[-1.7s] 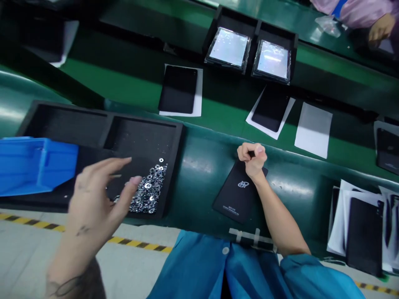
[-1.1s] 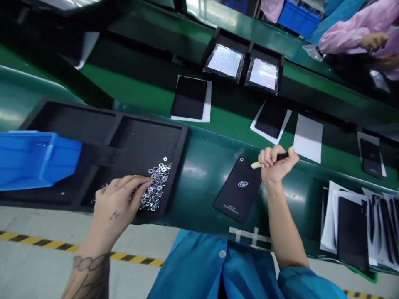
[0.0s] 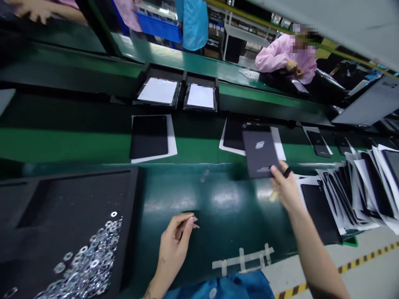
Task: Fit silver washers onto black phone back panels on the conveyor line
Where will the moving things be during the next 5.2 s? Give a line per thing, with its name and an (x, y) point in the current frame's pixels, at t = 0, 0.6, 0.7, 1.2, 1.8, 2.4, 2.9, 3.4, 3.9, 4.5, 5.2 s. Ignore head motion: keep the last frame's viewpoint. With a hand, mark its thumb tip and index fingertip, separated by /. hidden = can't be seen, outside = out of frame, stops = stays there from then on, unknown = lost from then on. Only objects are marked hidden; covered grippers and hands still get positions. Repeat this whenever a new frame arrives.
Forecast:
black phone back panel: (260, 150) (286, 146) stops
black phone back panel: (234, 135) (234, 135) (234, 135) (216, 138) (233, 182) (220, 206) stops
black pen tool with cream tip: (282, 180) (250, 153) (246, 149) (230, 135) (242, 203) (242, 173) (241, 175) (241, 175) (241, 174) (239, 174) (202, 175)
silver washer: (195, 219) (199, 212) (199, 210) (204, 211) (204, 213) (201, 182) (203, 182) (204, 181) (203, 181) hidden hidden
left hand: (193, 220)/(194, 218) (198, 216)/(200, 209) (198, 215)/(202, 209) (201, 212)/(205, 211) (199, 214)/(203, 214) (201, 183)/(200, 184) (203, 181)/(201, 182) (203, 182)/(206, 176) (204, 183)/(199, 177) (207, 182)/(194, 177) (65, 274)/(52, 265)
right hand: (271, 168)/(272, 160) (248, 141)/(252, 140) (249, 140)/(252, 138) (229, 140)/(230, 135) (224, 206)/(226, 207) (243, 157)/(242, 158) (240, 158)/(238, 160) (240, 159)/(238, 161) (238, 159)/(236, 161) (251, 154)/(242, 177) (198, 165)/(209, 180)

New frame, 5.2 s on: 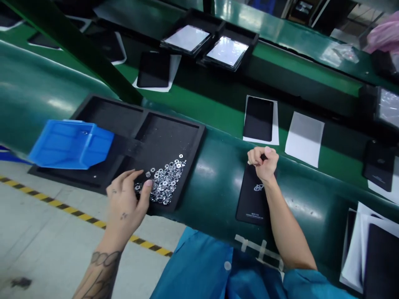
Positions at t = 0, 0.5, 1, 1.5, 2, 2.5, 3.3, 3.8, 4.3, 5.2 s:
black phone back panel: (256, 193) (256, 193) (256, 193) (256, 193) (256, 193) (256, 193) (257, 192) (367, 154) (364, 159) (364, 159)
black phone back panel: (259, 119) (259, 119) (259, 119) (259, 119) (259, 119) (259, 119) (259, 119) (259, 119) (302, 132) (260, 186)
black pen tool with cream tip: (261, 157) (258, 159) (259, 158) (259, 157) (257, 160) (259, 158) (288, 223) outside (308, 145) (263, 209)
silver washer: hidden hidden hidden hidden (155, 167) (149, 167) (254, 227) (237, 206) (238, 203) (228, 175)
left hand: (151, 181)/(145, 171) (167, 180)/(163, 174) (161, 172)/(166, 169) (155, 173)/(154, 170) (148, 171)/(154, 165) (146, 172)/(153, 163) (251, 227)/(257, 230) (233, 206)/(238, 206) (236, 203)/(240, 203) (228, 176)/(227, 176)
right hand: (265, 145)/(264, 166) (263, 151)/(263, 167) (265, 153)/(263, 169) (266, 152)/(263, 168) (263, 155)/(260, 171) (265, 153)/(261, 169) (278, 208)/(278, 199) (386, 173)/(384, 163) (304, 145)/(306, 140) (242, 209)/(249, 207)

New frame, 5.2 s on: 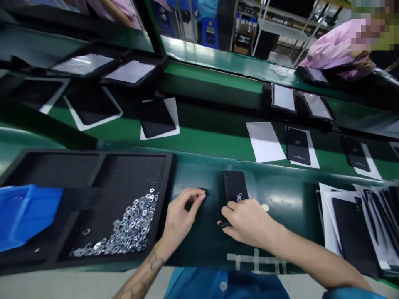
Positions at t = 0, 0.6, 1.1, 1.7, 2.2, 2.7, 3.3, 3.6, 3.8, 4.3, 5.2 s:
black phone back panel: (236, 195) (231, 205) stops
black pen tool with cream tip: (243, 216) (258, 184) (259, 183) (258, 185) (228, 173) (227, 173) (215, 175) (213, 175) (212, 174) (214, 174) (216, 172)
silver washer: (204, 194) (216, 178) (216, 178) (216, 178) hidden hidden hidden hidden hidden hidden hidden
left hand: (204, 195)/(204, 195) (215, 178)/(215, 180) (215, 179)/(211, 174) (216, 178)/(211, 169) (217, 178)/(215, 174) unknown
right hand: (225, 223)/(230, 219) (259, 165)/(255, 167) (257, 168)/(254, 170) (270, 165)/(263, 186) (234, 153)/(232, 173) (235, 157)/(234, 177) (214, 165)/(223, 180) (214, 166)/(222, 179) (212, 168)/(221, 180) (215, 166)/(220, 181) (217, 165)/(222, 179)

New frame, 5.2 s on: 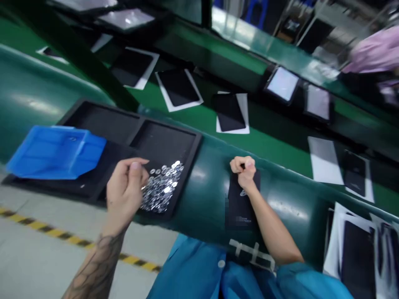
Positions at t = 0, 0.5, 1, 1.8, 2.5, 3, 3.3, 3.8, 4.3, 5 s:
black phone back panel: (243, 199) (243, 199) (284, 191) (349, 174) stops
black phone back panel: (229, 111) (229, 111) (229, 111) (229, 111) (270, 131) (250, 198) stops
black pen tool with cream tip: (243, 166) (288, 202) (308, 216) (295, 171) (286, 136) (242, 208) (246, 196) (248, 193) (245, 174) (247, 179)
silver washer: hidden hidden hidden hidden hidden hidden (231, 191) (237, 189) (237, 181) (236, 172)
left hand: (142, 165)/(148, 165) (229, 209)/(224, 201) (238, 208)/(240, 198) (239, 213)/(240, 207) (227, 203)/(226, 207) (226, 188)/(227, 177) (235, 192)/(236, 177) (242, 193)/(243, 177) (226, 187)/(234, 179) (233, 175)/(240, 172)
right hand: (248, 160)/(244, 174) (280, 193)/(275, 192) (302, 199)/(298, 188) unknown

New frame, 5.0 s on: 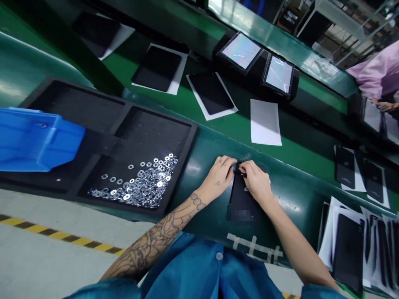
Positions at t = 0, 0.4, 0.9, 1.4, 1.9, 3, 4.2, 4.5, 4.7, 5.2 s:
black pen tool with cream tip: (246, 172) (252, 175) (271, 165) (272, 168) (272, 169) (293, 169) (247, 163) stops
silver washer: hidden hidden hidden hidden hidden hidden hidden (158, 170) (155, 167) (211, 182)
left hand: (231, 168)/(238, 165) (237, 163)/(240, 163) (242, 166)/(240, 164) (242, 167)/(240, 165) (242, 166)/(240, 164) (242, 165)/(244, 153) (162, 175)/(165, 174) (155, 171)/(159, 169) (150, 169)/(156, 164) (199, 182)/(211, 181)
right hand: (245, 170)/(240, 169) (251, 173)/(246, 169) (269, 160)/(268, 158) (268, 160)/(267, 158) (268, 160)/(266, 158) (312, 163)/(286, 175) (255, 153)/(253, 169) (258, 153)/(254, 169) (255, 157)/(252, 171) (258, 158)/(252, 172)

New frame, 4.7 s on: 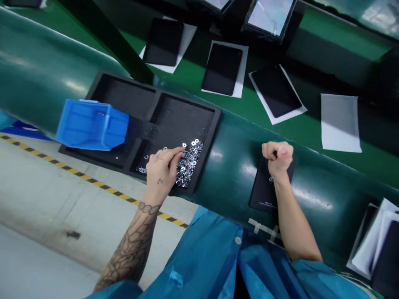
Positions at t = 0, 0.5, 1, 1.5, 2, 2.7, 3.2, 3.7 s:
black phone back panel: (269, 183) (269, 183) (269, 183) (334, 155) (385, 130) outside stops
black phone back panel: (277, 91) (277, 91) (277, 91) (277, 91) (277, 91) (309, 99) (299, 178) (268, 191)
black pen tool with cream tip: (274, 154) (277, 153) (307, 199) (362, 191) (349, 127) (332, 118) (306, 204) (320, 174)
silver washer: (183, 151) (235, 168) (263, 198) (242, 189) (243, 185) (243, 191) (235, 182) (260, 160)
left hand: (179, 153)/(184, 149) (223, 168)/(235, 167) (256, 200)/(268, 199) (242, 189)/(239, 190) (239, 188)/(245, 187) (242, 190)/(244, 193) (235, 181)/(234, 183) (261, 160)/(258, 160)
right hand: (287, 144)/(279, 160) (290, 146)/(280, 162) (300, 193)/(301, 183) (353, 169)/(346, 159) (339, 127)/(340, 120) (325, 107)/(322, 100) (273, 196)/(281, 203) (332, 153)/(322, 156)

